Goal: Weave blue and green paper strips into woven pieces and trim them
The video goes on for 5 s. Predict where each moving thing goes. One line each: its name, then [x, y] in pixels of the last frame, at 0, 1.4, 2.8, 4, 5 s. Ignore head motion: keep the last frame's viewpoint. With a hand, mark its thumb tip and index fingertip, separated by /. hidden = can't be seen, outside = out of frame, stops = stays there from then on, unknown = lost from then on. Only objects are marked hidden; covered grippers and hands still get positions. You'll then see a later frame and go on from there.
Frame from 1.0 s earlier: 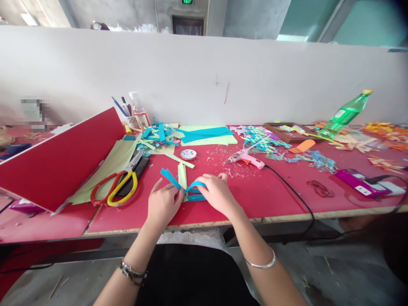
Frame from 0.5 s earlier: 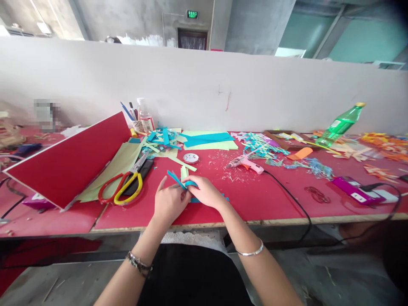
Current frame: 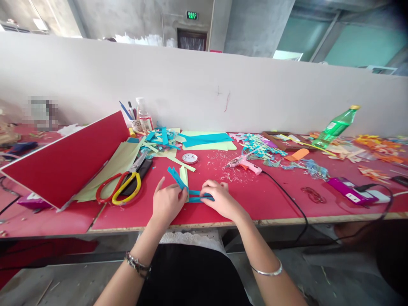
long light green paper strip: [180, 162] [180, 162] [188, 203] [188, 218] [194, 219]
left hand: [185, 187]/[182, 198] [186, 188]/[182, 199] [185, 189]/[182, 198] [187, 198]/[189, 194] [186, 198]/[188, 193]
right hand: [201, 199]/[201, 199] [197, 179]/[188, 175] [192, 206]/[191, 208] [194, 225]/[192, 202] [205, 211]/[195, 204]

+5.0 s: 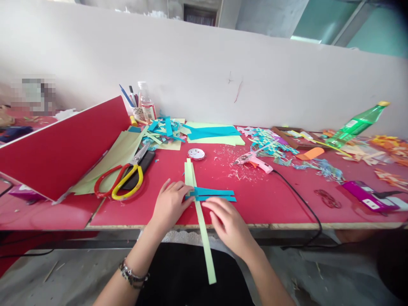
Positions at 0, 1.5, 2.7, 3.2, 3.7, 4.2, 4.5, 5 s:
long light green paper strip: [201, 221] [199, 213] [192, 137] [210, 152] stops
right hand: [213, 212]/[201, 203] [205, 231]/[197, 213] [194, 142]/[187, 138] [212, 199]/[210, 190] [211, 195]/[206, 193] [202, 187]/[194, 187] [212, 187]/[206, 181] [211, 195]/[206, 188]

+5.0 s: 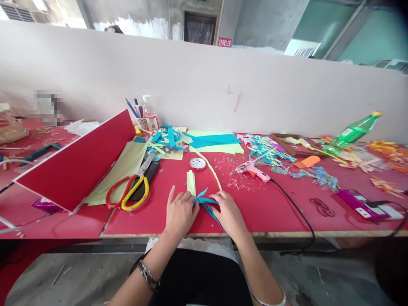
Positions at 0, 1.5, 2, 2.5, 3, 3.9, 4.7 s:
left hand: [195, 201]/[196, 204] [196, 197]/[193, 203] [199, 197]/[195, 197] [197, 193]/[192, 202] [197, 193]/[193, 202] [201, 194]/[195, 201] [195, 192]/[192, 203]
right hand: [212, 204]/[208, 198] [211, 194]/[208, 196] [198, 196]/[194, 192] [211, 202]/[210, 200] [211, 196]/[211, 201] [199, 181]/[197, 189] [220, 187]/[212, 188]

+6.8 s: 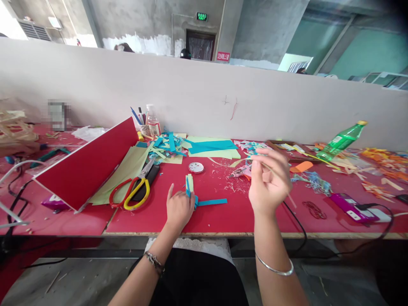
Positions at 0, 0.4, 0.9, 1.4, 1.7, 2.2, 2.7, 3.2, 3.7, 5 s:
long light green paper strip: [248, 158] [198, 216] [201, 221] [198, 222] [197, 221] [199, 221] [199, 222] [205, 219] [206, 221] [200, 220]
left hand: [192, 193]/[190, 203] [192, 193]/[189, 203] [194, 193]/[190, 204] [193, 205]/[195, 203] [195, 206]/[195, 202] [199, 209]/[196, 202] [199, 210]/[196, 201] [193, 205]/[195, 201] stops
right hand: [255, 162]/[250, 158] [210, 220]/[205, 219] [204, 217]/[196, 215] [208, 215]/[199, 212] [212, 212]/[202, 208] [215, 188]/[209, 186] [202, 198]/[196, 190] [204, 198]/[195, 193] [202, 214]/[194, 195] [204, 212]/[202, 196]

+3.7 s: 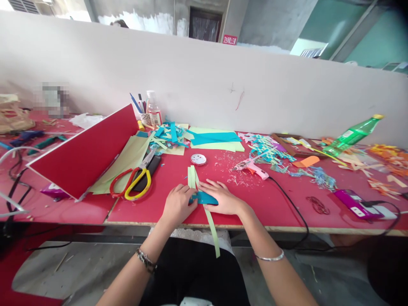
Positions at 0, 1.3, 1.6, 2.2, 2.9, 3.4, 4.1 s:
left hand: [194, 199]/[197, 193] [194, 197]/[198, 193] [195, 198]/[197, 191] [202, 200]/[195, 200] [194, 194]/[195, 192] [193, 195]/[194, 182] [194, 195]/[200, 184]
right hand: [203, 206]/[196, 187] [206, 204]/[204, 188] [215, 204]/[213, 201] [210, 190]/[206, 194] [216, 191]/[211, 191] [210, 184]/[209, 187] [199, 177]/[202, 182]

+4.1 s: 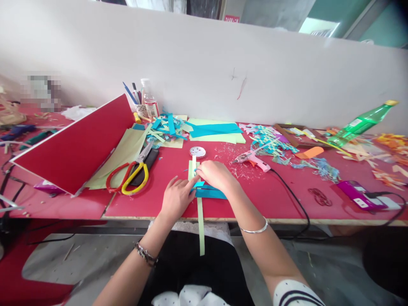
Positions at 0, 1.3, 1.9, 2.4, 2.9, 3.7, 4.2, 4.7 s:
long light green paper strip: [200, 206] [194, 207] [204, 199] [200, 193] stops
left hand: [193, 189]/[199, 178] [193, 189]/[193, 181] [191, 189]/[192, 182] [191, 190]/[192, 181] [191, 190]/[192, 181] [189, 198]/[194, 177] [190, 197]/[195, 177] [191, 195]/[192, 183]
right hand: [198, 170]/[201, 176] [200, 200]/[195, 201] [205, 196]/[200, 199] [202, 190]/[202, 185] [201, 197]/[200, 192] stops

